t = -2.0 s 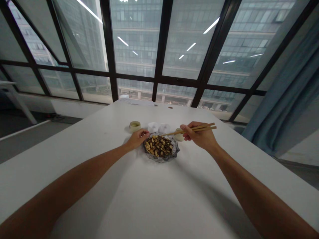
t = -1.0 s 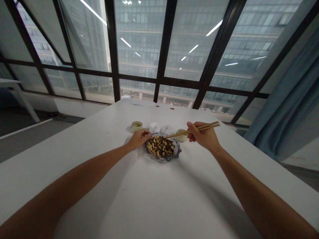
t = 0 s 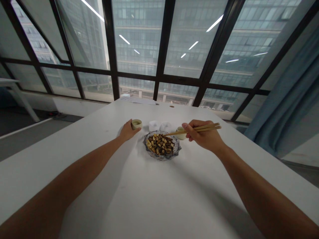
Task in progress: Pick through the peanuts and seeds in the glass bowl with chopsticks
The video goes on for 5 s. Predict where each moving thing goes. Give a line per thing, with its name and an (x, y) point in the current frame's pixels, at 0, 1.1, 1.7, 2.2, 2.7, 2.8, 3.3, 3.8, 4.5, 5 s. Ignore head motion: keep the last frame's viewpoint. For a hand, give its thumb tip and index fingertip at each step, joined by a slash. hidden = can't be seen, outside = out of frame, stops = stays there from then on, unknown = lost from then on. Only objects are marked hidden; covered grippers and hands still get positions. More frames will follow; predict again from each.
pair of wooden chopsticks: (193, 130) (200, 122) (211, 119) (212, 120) (209, 120) (207, 121) (213, 121) (186, 133) (189, 138) (185, 137)
small white cup: (166, 127) (166, 127) (166, 127) (166, 127) (171, 122) (172, 123) (170, 127) stops
left hand: (140, 129)/(133, 120) (139, 132)/(134, 120) (152, 124)/(144, 115) (166, 128)/(168, 115) (168, 128)/(174, 115) (170, 129)/(176, 115) (171, 131)/(170, 121) (160, 123)/(158, 123) (151, 134)/(141, 138) (151, 134)/(142, 138)
right hand: (181, 124)/(186, 135) (199, 110)/(198, 121) (205, 109)/(205, 120) (205, 110)/(206, 121) (204, 112)/(204, 123) (201, 114)/(201, 124) (201, 111)/(199, 125) (177, 129)/(182, 137) (178, 133)/(185, 141) (175, 134)/(181, 141)

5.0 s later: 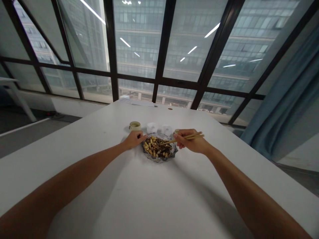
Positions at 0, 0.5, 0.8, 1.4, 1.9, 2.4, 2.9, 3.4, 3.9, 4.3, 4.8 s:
pair of wooden chopsticks: (181, 139) (179, 138) (177, 139) (192, 129) (191, 130) (192, 138) (194, 138) (194, 134) (194, 133) (195, 132) (197, 129)
left hand: (148, 136)/(139, 140) (148, 136)/(139, 140) (149, 136)/(139, 140) (138, 128)/(133, 121) (138, 130)/(131, 122) (138, 132)/(133, 123) (138, 133)/(135, 122) (139, 130)/(133, 124) (150, 128)/(145, 118) (153, 131)/(155, 120) (152, 128)/(150, 119)
right hand: (172, 136)/(178, 144) (173, 135)/(178, 141) (172, 136)/(177, 142) (187, 122)/(189, 132) (186, 123)/(188, 131) (178, 134)/(184, 142) (179, 135)/(184, 143) (180, 132)/(186, 140) (183, 131)/(188, 137) (184, 130)/(188, 136) (186, 125)/(191, 133)

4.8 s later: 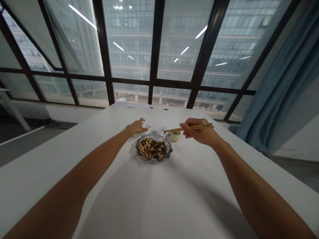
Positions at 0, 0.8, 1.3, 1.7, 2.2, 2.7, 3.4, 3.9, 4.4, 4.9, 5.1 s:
pair of wooden chopsticks: (188, 128) (193, 124) (186, 126) (180, 138) (178, 134) (176, 138) (176, 137) (183, 128) (186, 127) (184, 131) (186, 128)
left hand: (148, 130)/(145, 121) (161, 133)/(165, 122) (162, 133)/(162, 124) (156, 128)/(155, 124) (138, 133)/(138, 129) (138, 134)/(139, 130) (138, 134)/(139, 131) (136, 133)/(130, 124) stops
right hand: (177, 125)/(183, 132) (185, 116)/(189, 125) (180, 120)/(183, 129) (170, 131)/(177, 140) (173, 125)/(174, 136) (166, 134)/(172, 141) (167, 132)/(175, 141) (179, 116)/(181, 128) (181, 116)/(183, 127) (174, 126)/(179, 135) (178, 120)/(181, 130)

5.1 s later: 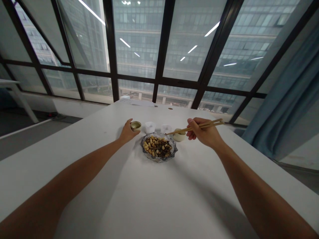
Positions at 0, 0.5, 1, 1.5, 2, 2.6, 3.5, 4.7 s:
pair of wooden chopsticks: (194, 128) (199, 126) (193, 126) (175, 128) (172, 129) (186, 124) (186, 131) (189, 127)
left hand: (139, 132)/(133, 120) (151, 128)/(147, 118) (153, 131)/(155, 118) (154, 131)/(155, 119) (156, 131)/(157, 121) (155, 130)/(154, 121) (139, 129)/(134, 120) (138, 130)/(133, 121)
right hand: (187, 119)/(189, 130) (195, 115)/(194, 126) (189, 117)/(186, 126) (169, 123)/(171, 130) (166, 126)/(169, 132) (180, 113)/(180, 126) (178, 124)/(180, 135) (184, 117)/(185, 128)

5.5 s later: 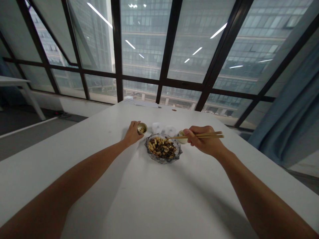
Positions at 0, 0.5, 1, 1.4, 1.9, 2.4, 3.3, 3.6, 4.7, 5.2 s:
pair of wooden chopsticks: (194, 136) (206, 126) (210, 125) (207, 127) (211, 127) (189, 135) (193, 133) (197, 131) (198, 132) (193, 135)
small white cup: (171, 131) (171, 131) (173, 130) (176, 127) (172, 129) stops
left hand: (142, 135)/(141, 122) (146, 128)/(140, 118) (172, 134)/(173, 123) (172, 133)/(178, 122) (173, 133)/(173, 123) (158, 127)/(157, 124) (148, 137)/(151, 132) (148, 137)/(151, 132) (141, 131)/(137, 120) (142, 130)/(135, 121)
right hand: (183, 130)/(188, 140) (199, 116)/(196, 127) (205, 115)/(202, 126) (201, 118)/(198, 127) (202, 116)/(198, 130) (182, 127)/(184, 137) (187, 123)/(188, 134) (196, 117)/(195, 131) (197, 119)/(195, 131) (191, 122)/(193, 134)

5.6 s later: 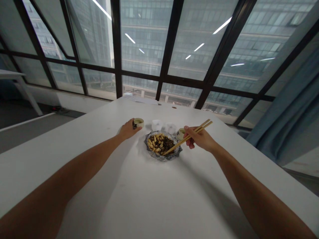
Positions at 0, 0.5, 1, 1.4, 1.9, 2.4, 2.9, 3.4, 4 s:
pair of wooden chopsticks: (188, 138) (195, 133) (194, 136) (204, 129) (210, 124) (203, 125) (187, 135) (191, 133) (184, 135)
left hand: (141, 127)/(135, 119) (140, 127)/(134, 119) (141, 127)/(134, 118) (154, 123)/(150, 114) (171, 131)/(173, 119) (172, 130)/(174, 120) (158, 122)/(159, 121) (141, 126)/(140, 119) (141, 127)/(140, 120)
right hand: (184, 126)/(185, 138) (193, 121)/(192, 133) (185, 131)/(189, 140) (199, 118)/(197, 130) (210, 113)/(204, 123) (202, 117)/(196, 126) (183, 127)/(184, 136) (188, 122)/(186, 133) (177, 129)/(178, 138)

